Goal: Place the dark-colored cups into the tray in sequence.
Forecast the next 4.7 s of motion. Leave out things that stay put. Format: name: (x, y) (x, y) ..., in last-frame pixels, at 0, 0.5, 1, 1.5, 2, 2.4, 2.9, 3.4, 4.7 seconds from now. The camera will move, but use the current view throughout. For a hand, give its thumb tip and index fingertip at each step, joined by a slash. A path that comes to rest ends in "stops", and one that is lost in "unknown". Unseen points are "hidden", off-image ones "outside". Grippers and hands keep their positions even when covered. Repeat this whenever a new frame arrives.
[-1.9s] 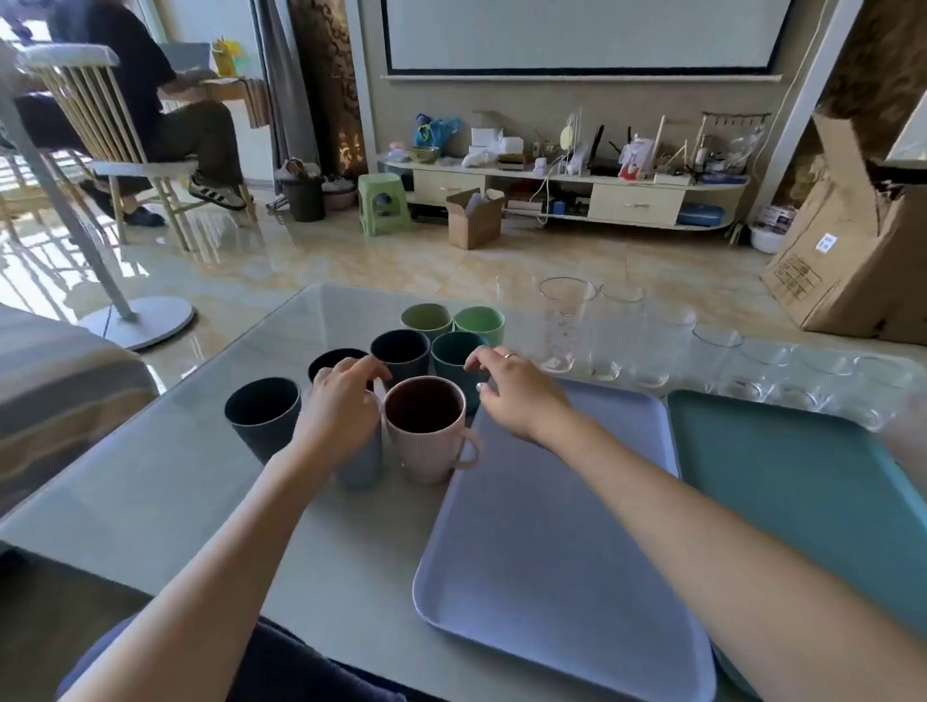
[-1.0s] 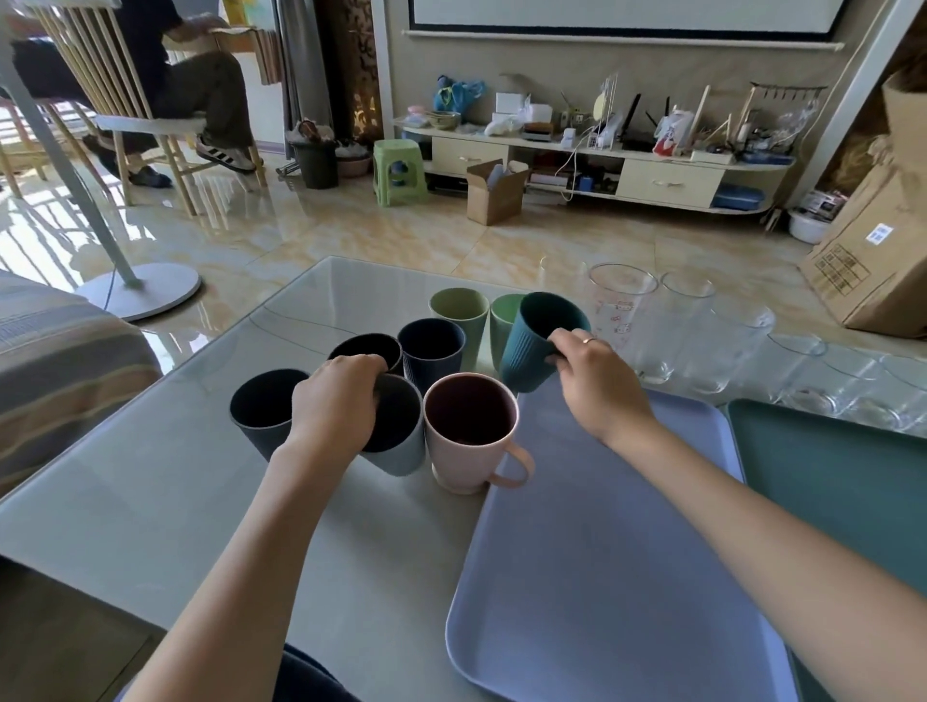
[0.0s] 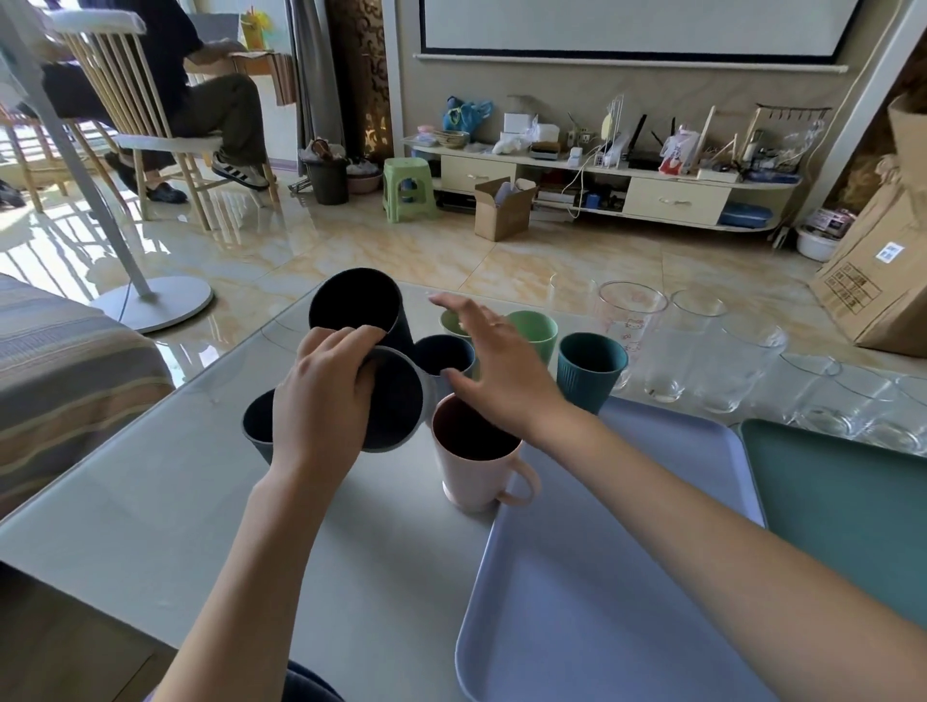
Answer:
black cup: (361, 310) (396, 291) (559, 308) (607, 425) (586, 413) stops
light grey-blue ribbed cup: (391, 400) (409, 391) (545, 422) (584, 493) (584, 496) (587, 485) (600, 499) (576, 496) (568, 494)
left hand: (361, 361)/(379, 335) (388, 341)/(407, 319) (530, 366)/(562, 345) (588, 451)/(616, 447) (563, 441)/(614, 415) (561, 441)/(590, 426) (570, 411)/(584, 410) (564, 415)/(582, 411) (489, 429)/(491, 424)
right hand: (447, 370)/(431, 297) (425, 342)/(424, 275) (560, 373)/(572, 269) (594, 489)/(602, 405) (567, 459)/(590, 410) (609, 501)/(625, 439) (565, 548)/(602, 490) (549, 547)/(582, 489) (594, 496)/(607, 416)

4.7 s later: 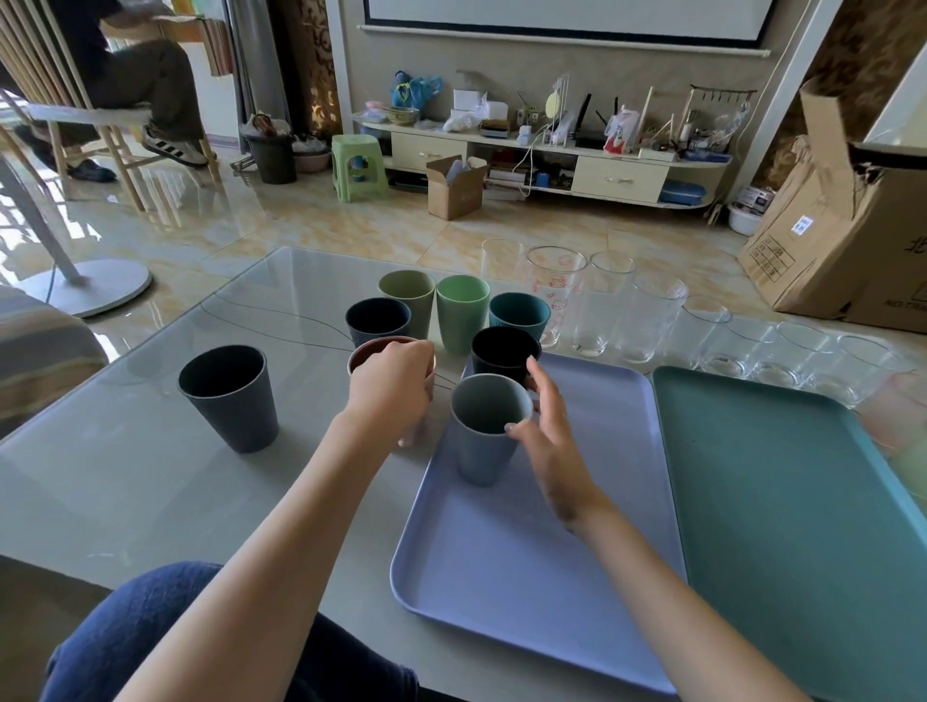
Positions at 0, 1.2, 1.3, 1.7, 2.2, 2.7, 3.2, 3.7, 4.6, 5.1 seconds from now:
navy ribbed cup: (378, 320) (369, 316) (373, 301) (422, 299) (458, 494) (457, 510) stops
dark grey ribbed cup: (232, 397) (252, 340) (253, 311) (323, 249) (406, 282) (434, 290) (527, 307) (592, 324) (577, 345) (583, 334)
olive green cup: (408, 298) (408, 298) (408, 298) (408, 298) (408, 298) (408, 298) (408, 298) (408, 298) (408, 298) (418, 316)
left hand: (421, 377)/(422, 373) (254, 337)/(262, 325) (248, 316)/(255, 293) (311, 245)/(317, 230) (401, 262)/(411, 239) (427, 269)/(438, 251) (515, 305)/(531, 286) (483, 360)/(507, 368) (484, 347)/(508, 361) (414, 296)/(432, 285)
right hand: (509, 426)/(524, 359) (412, 313)/(379, 315) (416, 300)/(380, 293) (461, 308)/(441, 291) (514, 519)/(466, 500) (487, 544)/(460, 526) (488, 374)/(536, 306) (560, 343)/(600, 318) (547, 362)/(606, 330) (488, 283)/(489, 275)

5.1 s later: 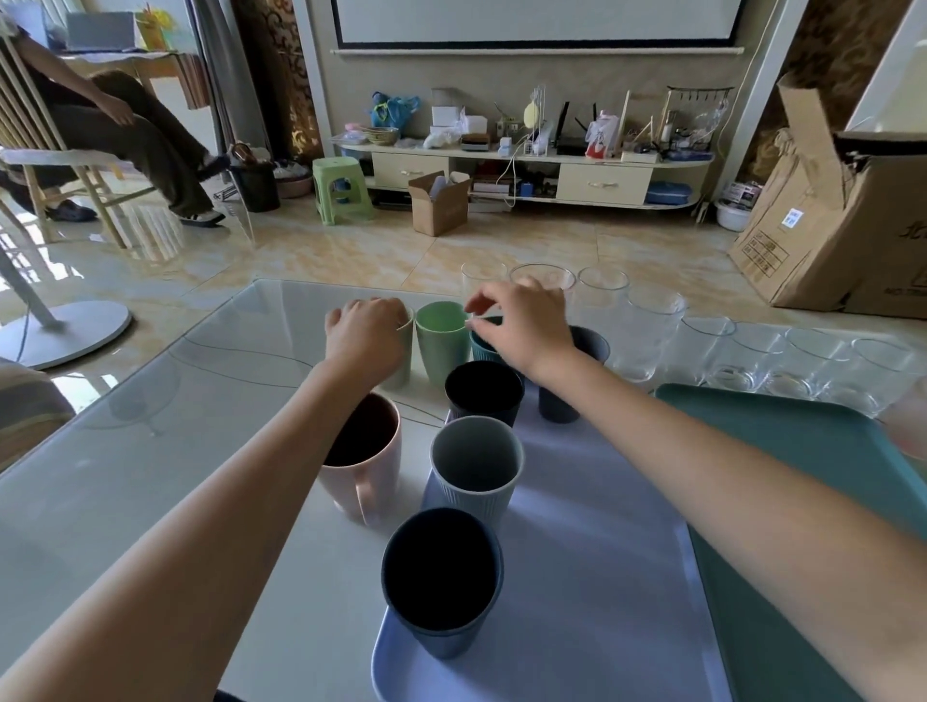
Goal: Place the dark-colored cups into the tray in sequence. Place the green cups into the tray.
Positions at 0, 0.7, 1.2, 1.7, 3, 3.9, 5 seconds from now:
black cup: (484, 394) (484, 394) (484, 394) (484, 394) (511, 420) (495, 401) (495, 401)
olive green cup: (394, 352) (378, 319) (543, 267) (565, 425) (565, 400) stops
mint green cup: (442, 339) (429, 322) (631, 292) (672, 467) (594, 502) (579, 502) (584, 498)
pink mug with handle: (362, 457) (362, 457) (362, 457) (362, 457) (362, 457) (362, 457) (344, 467)
left hand: (387, 331)/(407, 317) (368, 309)/(386, 309) (525, 237)/(545, 236) (563, 401)/(568, 400) (507, 408)/(519, 391) (489, 441)/(502, 427) (323, 415)/(324, 370)
right hand: (467, 313)/(467, 304) (444, 306)/(433, 309) (664, 308)/(658, 292) (713, 484)/(695, 473) (632, 527)/(609, 509) (612, 519)/(591, 500) (403, 486)/(400, 450)

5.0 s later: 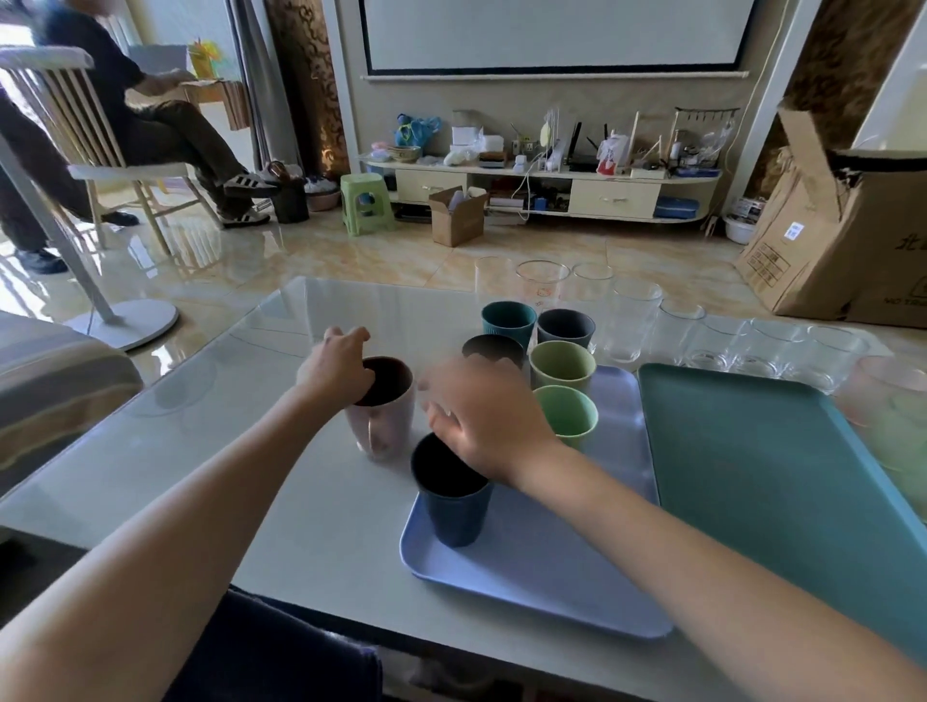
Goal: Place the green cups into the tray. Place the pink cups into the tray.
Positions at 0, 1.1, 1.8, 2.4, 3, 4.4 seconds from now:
pink mug with handle: (380, 407) (471, 309) (572, 521) (556, 503) stops
left hand: (364, 369)/(364, 336) (425, 270)/(422, 290) (471, 418)/(456, 415) (465, 436)/(481, 399) (472, 434)/(484, 404) (427, 377)/(429, 373)
right hand: (427, 400)/(426, 380) (516, 286)/(546, 311) (605, 484)/(630, 492) (594, 484)/(612, 513) (592, 486)/(615, 519) (597, 304)/(611, 306)

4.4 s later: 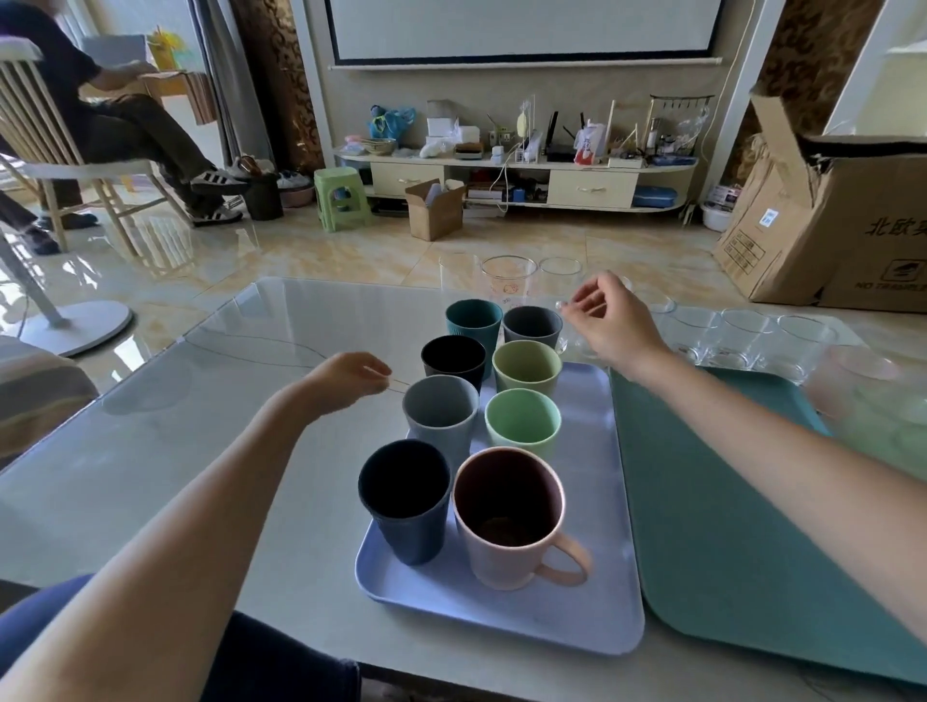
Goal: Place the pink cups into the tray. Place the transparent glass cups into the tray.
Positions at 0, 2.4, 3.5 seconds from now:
left hand: (387, 382)/(391, 378) (414, 416)/(418, 378) (434, 400)/(426, 375)
right hand: (558, 302)/(573, 303) (572, 319)/(599, 283) (469, 290)/(487, 249)

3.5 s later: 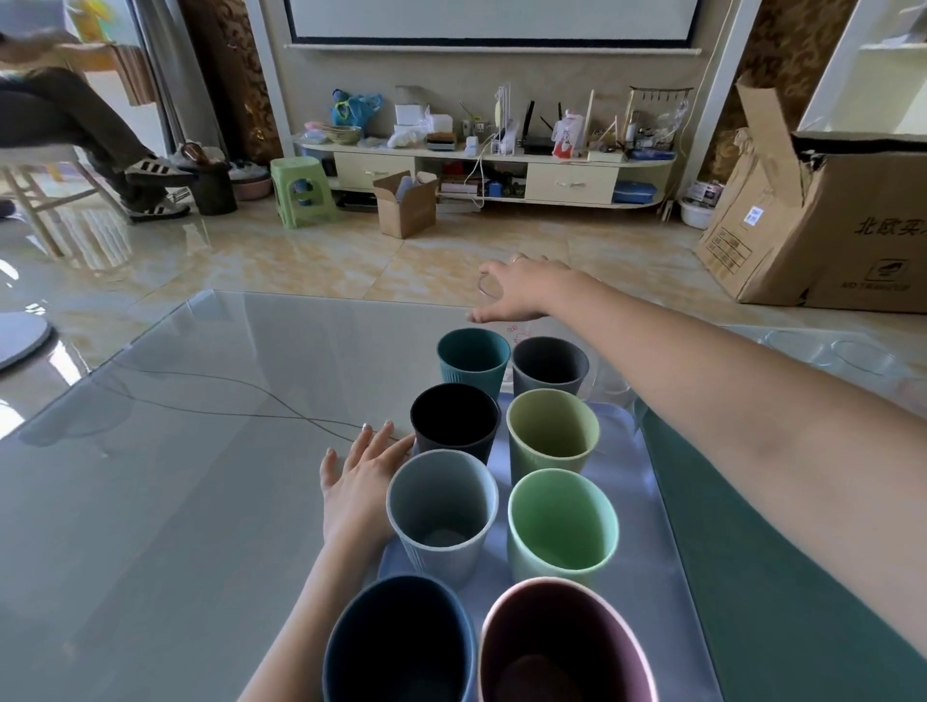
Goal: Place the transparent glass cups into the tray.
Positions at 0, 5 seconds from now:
clear glass with pink pattern: (508, 307) (631, 416)
left hand: (424, 462)/(412, 425) (373, 583)/(359, 519)
right hand: (465, 317)/(484, 262) (669, 549)/(667, 438)

